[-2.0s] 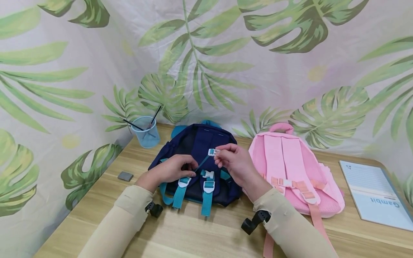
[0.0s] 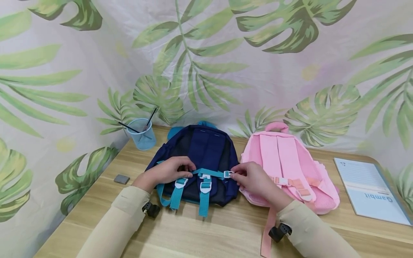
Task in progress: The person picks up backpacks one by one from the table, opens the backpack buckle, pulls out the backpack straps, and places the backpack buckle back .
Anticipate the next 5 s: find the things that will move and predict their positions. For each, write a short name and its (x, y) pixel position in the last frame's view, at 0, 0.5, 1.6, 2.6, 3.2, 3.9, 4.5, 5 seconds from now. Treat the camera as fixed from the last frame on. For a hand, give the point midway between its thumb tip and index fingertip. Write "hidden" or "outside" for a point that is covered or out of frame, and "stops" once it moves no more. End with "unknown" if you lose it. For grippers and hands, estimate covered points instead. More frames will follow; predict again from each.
left hand: (186, 172) (187, 170) (241, 172) (270, 177) stops
right hand: (223, 174) (226, 173) (283, 177) (276, 181) (277, 182) (281, 179) (289, 174) (291, 180)

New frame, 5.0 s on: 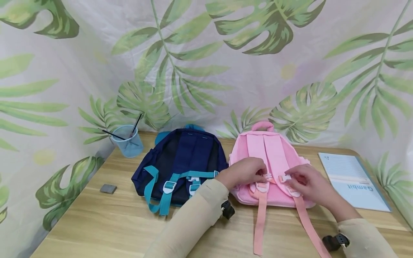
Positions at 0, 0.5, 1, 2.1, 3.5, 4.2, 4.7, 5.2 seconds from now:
pink backpack's chest strap with white buckle: (269, 176) (269, 173) (268, 169) (270, 166) stops
left hand: (257, 178) (256, 174) (257, 170) (259, 167) stops
right hand: (277, 178) (268, 176) (263, 177) (270, 166) (261, 165) (269, 167) (264, 165) (263, 167)

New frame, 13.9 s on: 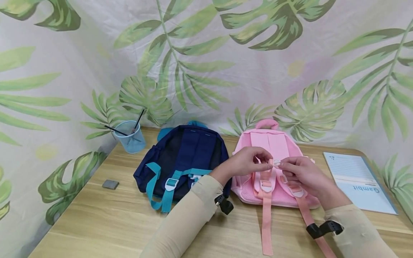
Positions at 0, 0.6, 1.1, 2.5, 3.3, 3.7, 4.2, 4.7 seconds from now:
left hand: (263, 164) (262, 164) (262, 164) (265, 171) (261, 175) (261, 177) (262, 175) (267, 165)

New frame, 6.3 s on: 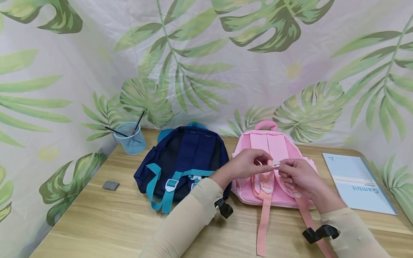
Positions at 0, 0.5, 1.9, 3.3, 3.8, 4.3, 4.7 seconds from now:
left hand: (264, 166) (263, 165) (262, 174) (261, 178) (269, 159) (266, 158) (266, 158)
right hand: (267, 167) (273, 166) (271, 166) (278, 159) (276, 160) (276, 161) (270, 164)

